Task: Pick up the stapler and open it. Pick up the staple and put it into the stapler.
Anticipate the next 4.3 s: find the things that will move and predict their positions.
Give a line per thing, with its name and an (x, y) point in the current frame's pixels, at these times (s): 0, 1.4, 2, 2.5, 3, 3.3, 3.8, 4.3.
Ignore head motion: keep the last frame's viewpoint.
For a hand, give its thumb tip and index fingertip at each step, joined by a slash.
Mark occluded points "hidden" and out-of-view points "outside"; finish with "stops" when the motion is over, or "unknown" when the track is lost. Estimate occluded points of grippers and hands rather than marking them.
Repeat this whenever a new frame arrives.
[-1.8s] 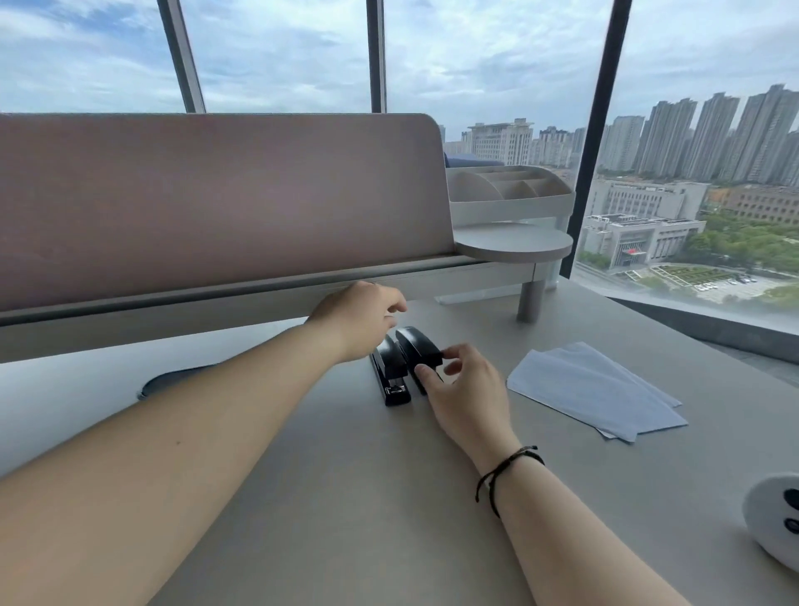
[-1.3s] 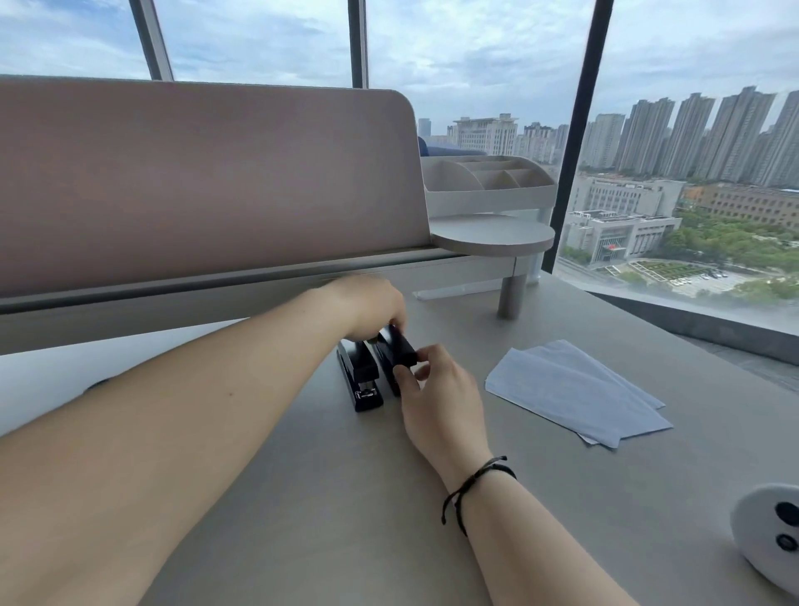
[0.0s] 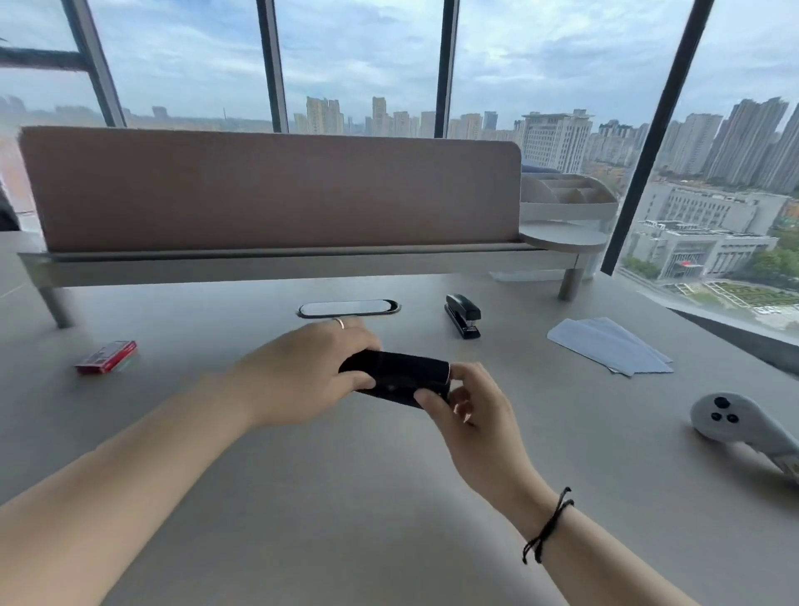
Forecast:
black stapler: (396, 376) (338, 574) (271, 597) (266, 597) outside stops
left hand: (373, 376)/(381, 367) outside/(328, 590) outside outside outside/(115, 574) (135, 455)/(138, 458) (95, 380)/(97, 374) (83, 380)/(83, 367)
right hand: (421, 392)/(426, 380) outside outside outside (335, 594)/(328, 550) (247, 478)/(251, 454) (126, 402)/(148, 375) (105, 368)/(131, 353)

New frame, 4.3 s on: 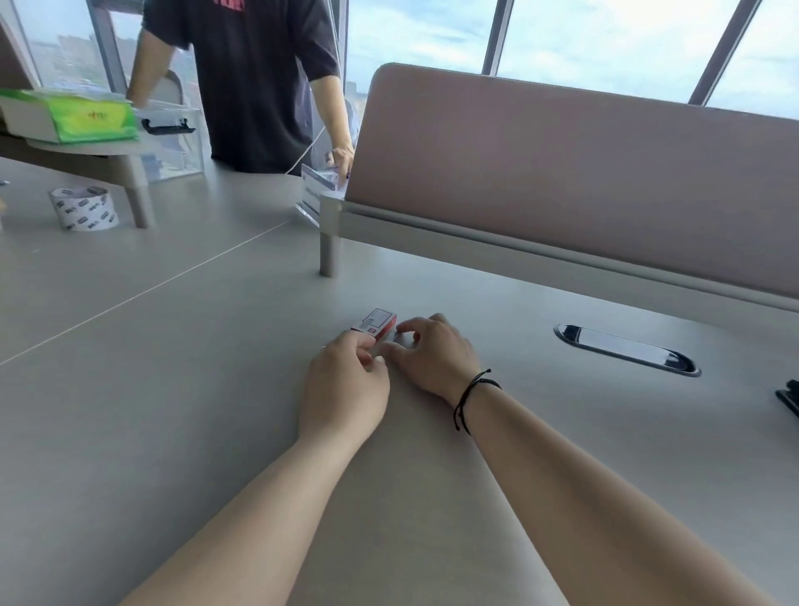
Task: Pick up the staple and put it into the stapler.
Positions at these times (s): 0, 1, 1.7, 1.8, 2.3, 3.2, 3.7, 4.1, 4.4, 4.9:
silver strip of staples: (401, 339) (674, 547) outside outside outside outside outside outside outside outside
left hand: (371, 353)/(370, 336) (553, 497)/(553, 495) unknown
right hand: (381, 341)/(395, 328) (761, 593)/(672, 577) unknown

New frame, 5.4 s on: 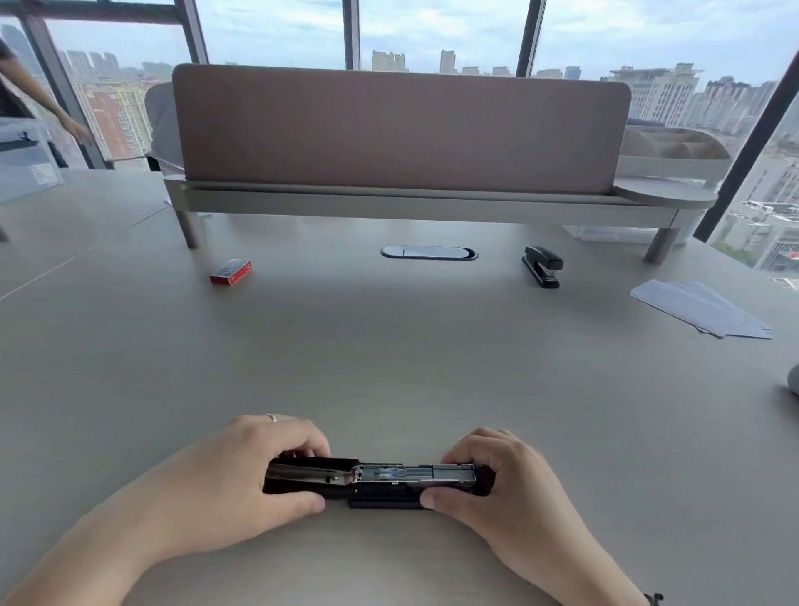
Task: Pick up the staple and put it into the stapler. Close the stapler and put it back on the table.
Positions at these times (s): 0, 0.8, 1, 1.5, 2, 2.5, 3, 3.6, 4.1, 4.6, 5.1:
black stapler: (372, 481) (395, 471) (412, 472) (414, 478) (415, 483) (415, 483) (427, 482) (465, 436) (524, 312) (533, 267) (535, 260)
left hand: (326, 503)/(331, 471) (375, 474)/(386, 400) (408, 489)/(416, 439) (389, 492)/(396, 463) (395, 492)/(403, 464) (396, 493)/(404, 464) (407, 486)/(415, 444) (451, 441)/(454, 402) (514, 308)/(509, 301) (527, 264)/(525, 269) (527, 257)/(523, 256)
right hand: (420, 500)/(440, 488) (419, 500)/(436, 482) (421, 500)/(437, 474) (470, 494)/(468, 456) (464, 500)/(458, 477) (465, 504)/(458, 469) (462, 528)/(439, 456) (473, 501)/(463, 419) (528, 352)/(534, 299) (536, 296)/(547, 274) (540, 284)/(559, 283)

